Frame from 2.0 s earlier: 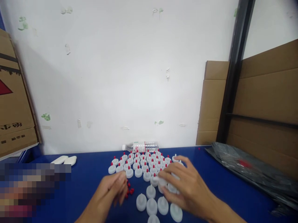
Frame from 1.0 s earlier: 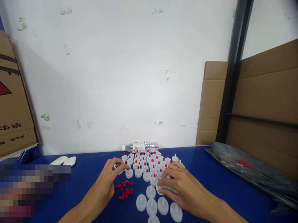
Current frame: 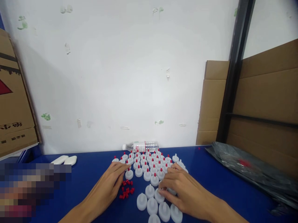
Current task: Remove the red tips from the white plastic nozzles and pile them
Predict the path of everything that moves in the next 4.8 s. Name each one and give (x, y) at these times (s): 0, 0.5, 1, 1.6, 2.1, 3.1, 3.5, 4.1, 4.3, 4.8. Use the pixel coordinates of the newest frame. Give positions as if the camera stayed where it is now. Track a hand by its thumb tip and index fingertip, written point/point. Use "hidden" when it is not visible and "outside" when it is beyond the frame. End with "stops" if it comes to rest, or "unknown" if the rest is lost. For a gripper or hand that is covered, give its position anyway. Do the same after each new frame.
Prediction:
white plastic nozzle: (161, 175) (161, 176) (152, 198) (151, 199) (169, 175) (169, 178) stops
white plastic nozzle: hidden hidden hidden hidden (161, 175) (161, 175) (161, 175) (161, 176) (161, 186) (163, 195)
small red tip: (161, 170) (161, 170) (143, 195) hidden hidden hidden hidden hidden hidden hidden
small red tip: hidden hidden hidden hidden hidden (161, 169) (161, 169) (157, 175) (155, 177) (156, 181)
left hand: (124, 173)/(133, 165) (127, 170)/(130, 170) (142, 199)/(148, 196) (142, 199)/(135, 215) (132, 180)/(131, 188) (131, 181)/(131, 187) (131, 181)/(132, 187) (135, 192)/(141, 195) (135, 192)/(141, 195) (139, 200)/(146, 192)
right hand: (161, 191)/(160, 194) (163, 180)/(158, 181) (151, 208)/(147, 194) (156, 199)/(150, 195) (169, 173)/(165, 170) (172, 166)/(173, 172) (170, 174)/(171, 174) (165, 181)/(161, 178) (161, 191)/(155, 189) (158, 200)/(156, 195)

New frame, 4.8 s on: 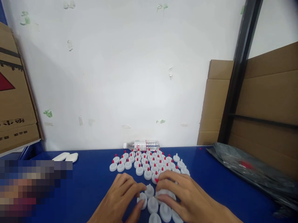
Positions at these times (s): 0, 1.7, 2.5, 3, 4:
white plastic nozzle: hidden hidden (177, 167) (154, 216) (177, 172)
small red tip: hidden hidden hidden (144, 217) (127, 175)
left hand: (140, 198)/(147, 191) (129, 178)/(133, 179) (132, 179)/(134, 184) (150, 221)/(143, 222) (126, 176)/(131, 178)

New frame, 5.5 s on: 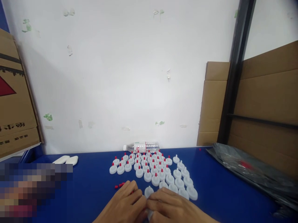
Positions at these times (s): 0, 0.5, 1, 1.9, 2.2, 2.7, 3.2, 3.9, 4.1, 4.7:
white plastic nozzle: (151, 214) (163, 172) (171, 167) hidden hidden hidden hidden hidden hidden hidden
white plastic nozzle: (169, 161) (169, 161) (169, 161) (169, 161) (168, 161) (141, 181) (141, 185) (167, 149) (168, 156) hidden
small red tip: (141, 203) (133, 187) (127, 175) hidden hidden hidden hidden hidden hidden hidden
small red tip: (169, 156) (169, 156) (169, 156) hidden hidden (133, 181) hidden hidden hidden hidden
left hand: (145, 206)/(142, 217) (124, 175)/(117, 195) (129, 177)/(130, 181) (129, 180)/(131, 185) (129, 180)/(131, 187) (134, 189)/(134, 185) (138, 183)/(133, 204) (126, 169)/(122, 183) (128, 173)/(127, 185) (128, 180)/(134, 174)
right hand: (149, 221)/outside (167, 178)/(165, 182) (172, 166)/(168, 171) (172, 161)/(168, 161) (164, 158)/(165, 166) (146, 188)/(137, 175) (149, 185)/(135, 189) (168, 150)/(164, 150) (168, 159)/(163, 159) (168, 161)/(168, 167)

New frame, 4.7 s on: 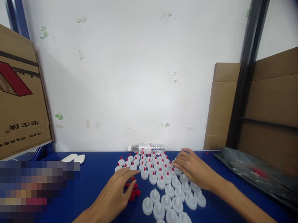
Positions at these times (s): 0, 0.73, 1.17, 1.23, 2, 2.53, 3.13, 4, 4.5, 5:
white plastic nozzle: (171, 167) (170, 162) (157, 204) (155, 200) (179, 161) (178, 168) stops
white plastic nozzle: hidden hidden hidden hidden (168, 179) (168, 179) (168, 179) (158, 208) (172, 174) (168, 177)
small red tip: hidden (173, 162) (147, 212) (146, 209) hidden hidden hidden hidden hidden hidden
small red tip: hidden hidden hidden hidden hidden (168, 173) (162, 183) (150, 206) (130, 177) hidden
left hand: (133, 180)/(139, 175) (138, 184)/(138, 191) (152, 217)/(147, 215) (150, 210)/(147, 217) (133, 175)/(130, 188) (134, 177)/(138, 182) (135, 182)/(137, 183) (149, 204)/(147, 211) (135, 176)/(133, 183) (131, 176)/(135, 176)
right hand: (174, 164)/(174, 170) (175, 164)/(174, 165) (154, 209)/(148, 206) (152, 212)/(149, 205) (177, 159)/(176, 158) (173, 169)/(174, 172) (171, 177)/(168, 178) (154, 218)/(156, 220) (171, 170)/(168, 172) (170, 175)/(169, 184)

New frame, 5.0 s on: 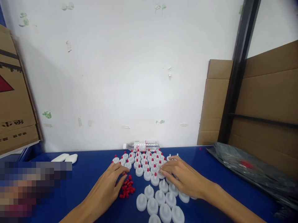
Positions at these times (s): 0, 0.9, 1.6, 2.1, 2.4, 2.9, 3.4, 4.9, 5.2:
white plastic nozzle: (155, 180) (155, 180) (160, 181) (151, 200) (154, 199) (156, 179) stops
small red tip: (155, 175) (155, 175) (156, 170) (142, 202) hidden hidden hidden hidden hidden
left hand: (125, 174)/(130, 174) (124, 175)/(128, 177) (130, 176)/(134, 175) (143, 205)/(140, 213) (141, 194)/(132, 216) (127, 172)/(126, 179) (117, 163)/(121, 159) (128, 172)/(125, 186) (124, 168)/(123, 173)
right hand: (164, 171)/(163, 180) (164, 173)/(159, 176) (158, 190)/(156, 180) (149, 209)/(148, 215) (153, 199)/(150, 208) (159, 183)/(150, 182) (161, 182)/(153, 182) (161, 172)/(158, 169) (162, 168)/(161, 168)

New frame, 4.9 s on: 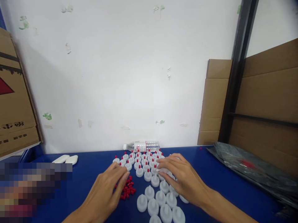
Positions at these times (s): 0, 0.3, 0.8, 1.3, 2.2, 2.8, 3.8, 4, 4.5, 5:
white plastic nozzle: (155, 181) (155, 181) (153, 182) (153, 189) (153, 192) stops
white plastic nozzle: hidden hidden hidden hidden (115, 169) (148, 197) (157, 177) (156, 180) (155, 179) hidden
white plastic nozzle: (120, 169) (120, 169) (120, 169) (120, 169) (120, 169) hidden (116, 174) (116, 175) (147, 200) (138, 186)
white plastic nozzle: (142, 203) (142, 203) (142, 203) (138, 209) stops
white plastic nozzle: (149, 193) (149, 193) (149, 193) (145, 197) stops
left hand: (128, 174)/(125, 187) (124, 169)/(124, 174) (121, 172)/(124, 170) (123, 173)/(124, 174) (117, 167)/(119, 170) (139, 191)/(139, 200) (120, 173)/(121, 176) (122, 172)/(123, 176) (140, 199)/(143, 204) (134, 182)/(139, 181)
right hand: (161, 173)/(158, 170) (162, 169)/(162, 169) (158, 182)/(156, 187) (158, 186)/(156, 195) (159, 182)/(150, 180) (148, 201)/(144, 189) (158, 181)/(154, 175) (157, 185)/(153, 175) (151, 209)/(146, 193) (158, 191)/(148, 183)

